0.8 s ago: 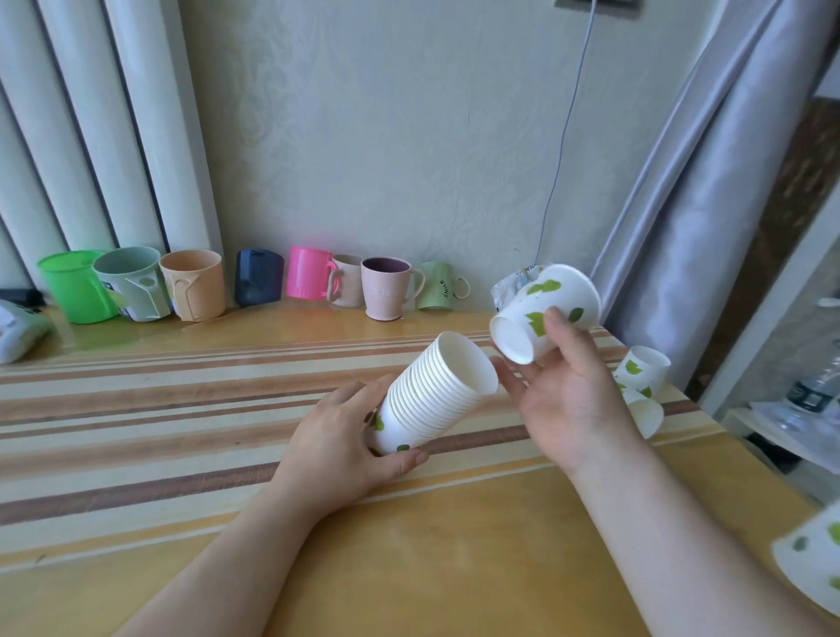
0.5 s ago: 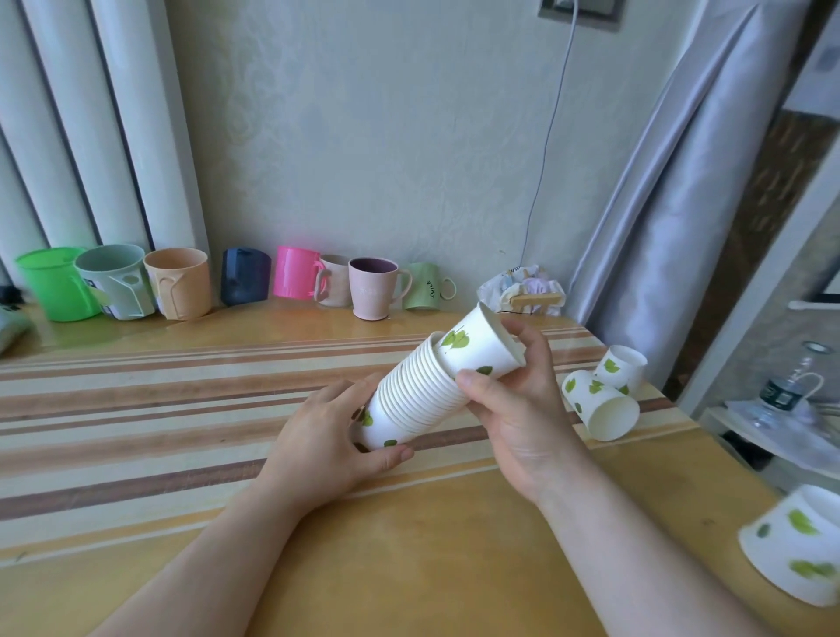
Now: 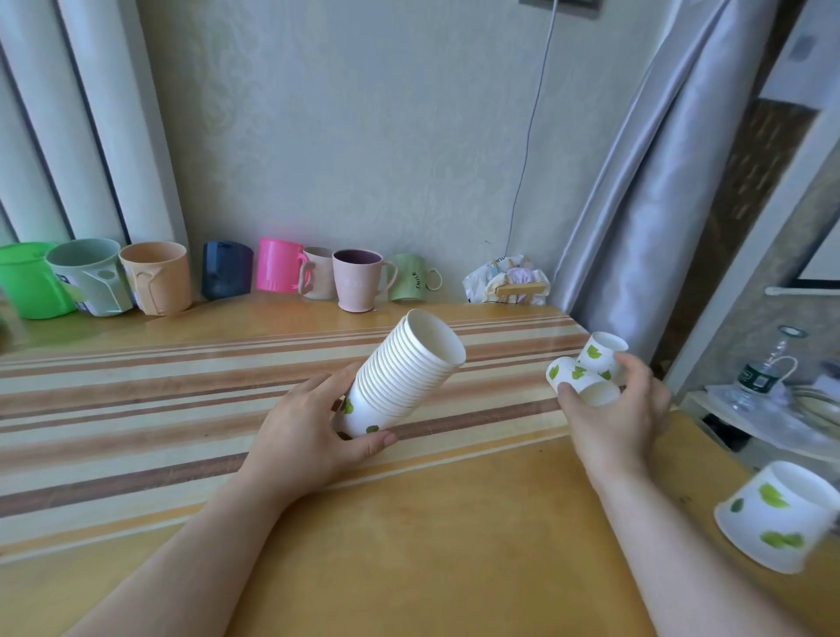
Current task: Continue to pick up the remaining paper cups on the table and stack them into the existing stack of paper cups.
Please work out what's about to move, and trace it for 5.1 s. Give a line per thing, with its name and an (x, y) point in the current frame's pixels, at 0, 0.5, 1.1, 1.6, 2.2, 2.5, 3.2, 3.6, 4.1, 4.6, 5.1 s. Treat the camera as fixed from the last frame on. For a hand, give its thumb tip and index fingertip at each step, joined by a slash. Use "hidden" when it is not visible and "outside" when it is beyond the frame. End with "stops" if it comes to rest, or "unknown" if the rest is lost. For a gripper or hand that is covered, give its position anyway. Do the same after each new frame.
stack of leaf-print paper cups: (398, 376) (396, 375) (403, 378) (403, 384) (406, 373) (406, 369) (408, 373) (410, 384) (410, 377) (499, 418) (552, 473)
white leaf-print paper cup: (580, 382) (562, 393) (543, 381) (473, 332) hidden hidden hidden hidden hidden hidden hidden
white leaf-print paper cup: (600, 356) (600, 356) (600, 356) (600, 356) (600, 356) (587, 367) (549, 355) (496, 339) (472, 333) hidden hidden
white leaf-print paper cup: (777, 516) (777, 516) (777, 516) (777, 516) (777, 516) (777, 516) (777, 516) (777, 516) (777, 516) (777, 516) (742, 523)
left hand: (390, 438)/(376, 365) (389, 439)/(377, 363) (383, 441)/(377, 391) (386, 441)/(382, 384) (386, 439)/(378, 383) (384, 437)/(376, 384) (385, 441)/(378, 386) (389, 444)/(385, 379) (386, 445)/(382, 386) (464, 506)/(453, 446) (495, 546)/(511, 449)
right hand: (561, 391)/(607, 358) (547, 403)/(574, 357) (526, 388)/(555, 361) (452, 351)/(483, 309) (590, 366)/(633, 327) (567, 368)/(595, 381) (536, 347)/(567, 314) (467, 362)/(494, 317) (455, 370)/(496, 312) (738, 473)/(755, 428) (706, 539)/(750, 508)

